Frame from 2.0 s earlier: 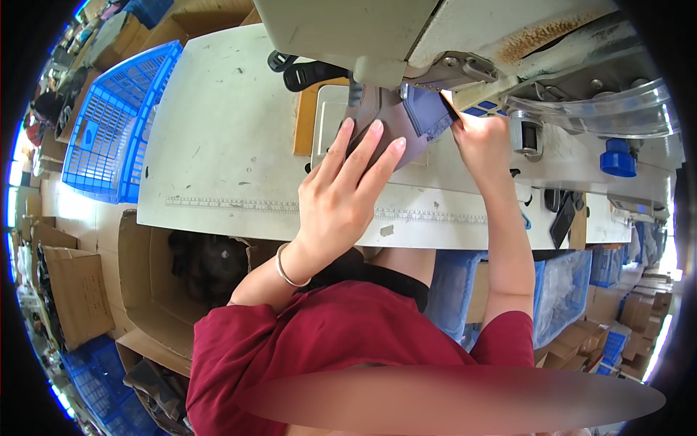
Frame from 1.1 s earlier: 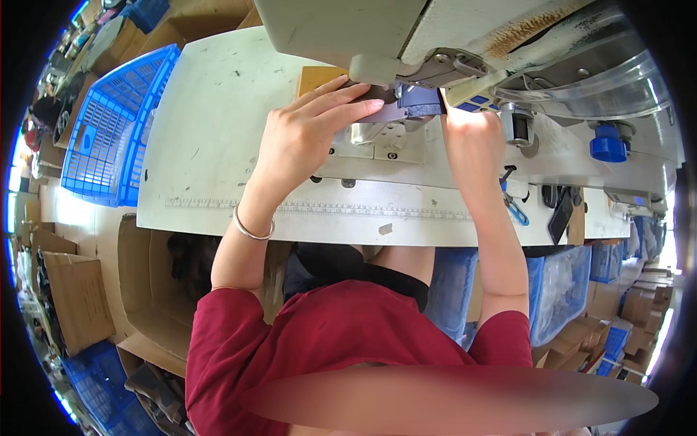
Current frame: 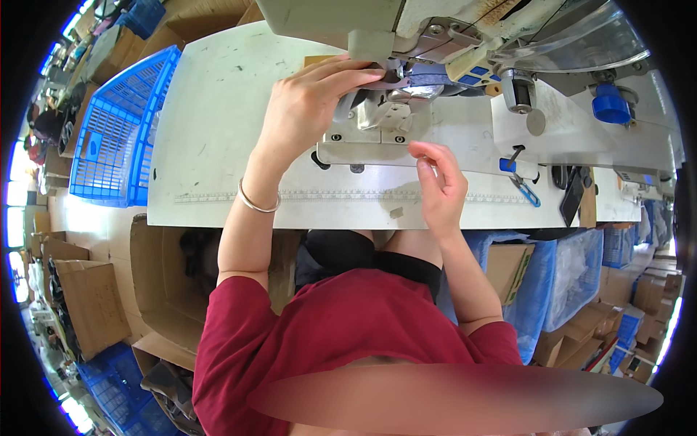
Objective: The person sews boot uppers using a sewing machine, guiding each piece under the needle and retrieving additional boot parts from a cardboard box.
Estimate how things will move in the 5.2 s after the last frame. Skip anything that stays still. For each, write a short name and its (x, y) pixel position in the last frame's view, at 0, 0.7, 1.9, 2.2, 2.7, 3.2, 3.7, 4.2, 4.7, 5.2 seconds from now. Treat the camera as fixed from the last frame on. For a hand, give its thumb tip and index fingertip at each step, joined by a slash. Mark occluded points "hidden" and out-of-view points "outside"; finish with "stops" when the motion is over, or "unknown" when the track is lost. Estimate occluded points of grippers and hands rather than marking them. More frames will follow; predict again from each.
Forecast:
brown and black boot upper with straps: (376, 83) (336, 80) (298, 128) (300, 132) (302, 120) (320, 97) (341, 90) (345, 90) (338, 90) (328, 92)
left hand: (346, 84)/(369, 72) (315, 137)/(337, 113) (277, 155)/(307, 122) (278, 158)/(309, 124) (273, 156)/(310, 101) (280, 116)/(310, 57) (278, 96)/(299, 51) (279, 93)/(295, 49) (279, 103)/(309, 48) (277, 106)/(309, 47)
right hand: (422, 163)/(414, 146) (374, 96)/(356, 81) (392, 146)/(373, 142) (399, 208)/(387, 211) (409, 178)/(391, 184) (400, 137)/(378, 140) (403, 91)/(382, 101) (405, 100)/(387, 110) (407, 123)/(390, 140) (403, 121)/(387, 135)

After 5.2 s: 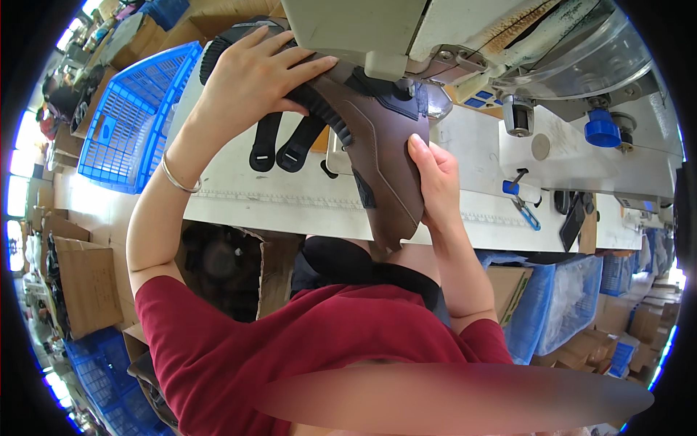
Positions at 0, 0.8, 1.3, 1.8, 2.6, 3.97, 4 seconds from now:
brown and black boot upper with straps: (343, 104) (356, 105) (362, 109) (270, 187) (309, 208) (309, 152) (310, 152)
left hand: (294, 112)/(329, 59) (302, 95)/(320, 53) (305, 102)/(322, 53) (215, 201)/(223, 182) (220, 138)/(228, 129) (329, 194)/(361, 163) (329, 193)/(360, 162)
right hand: (412, 138)/(395, 150) (420, 122)/(400, 131) (403, 207)/(407, 184) (325, 204)/(336, 182) (351, 195)/(346, 179) (397, 164)/(382, 171) (398, 163)/(383, 170)

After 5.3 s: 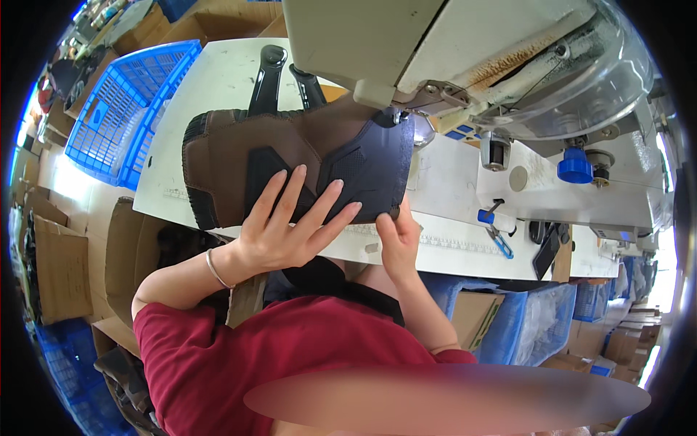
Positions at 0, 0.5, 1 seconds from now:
brown and black boot upper with straps: (303, 161) (303, 131) (314, 98)
left hand: (325, 215)/(350, 199) (325, 178)/(352, 159) (329, 127)/(357, 107)
right hand: (379, 211)/(372, 203) (384, 180)/(375, 175) (400, 197)/(399, 179)

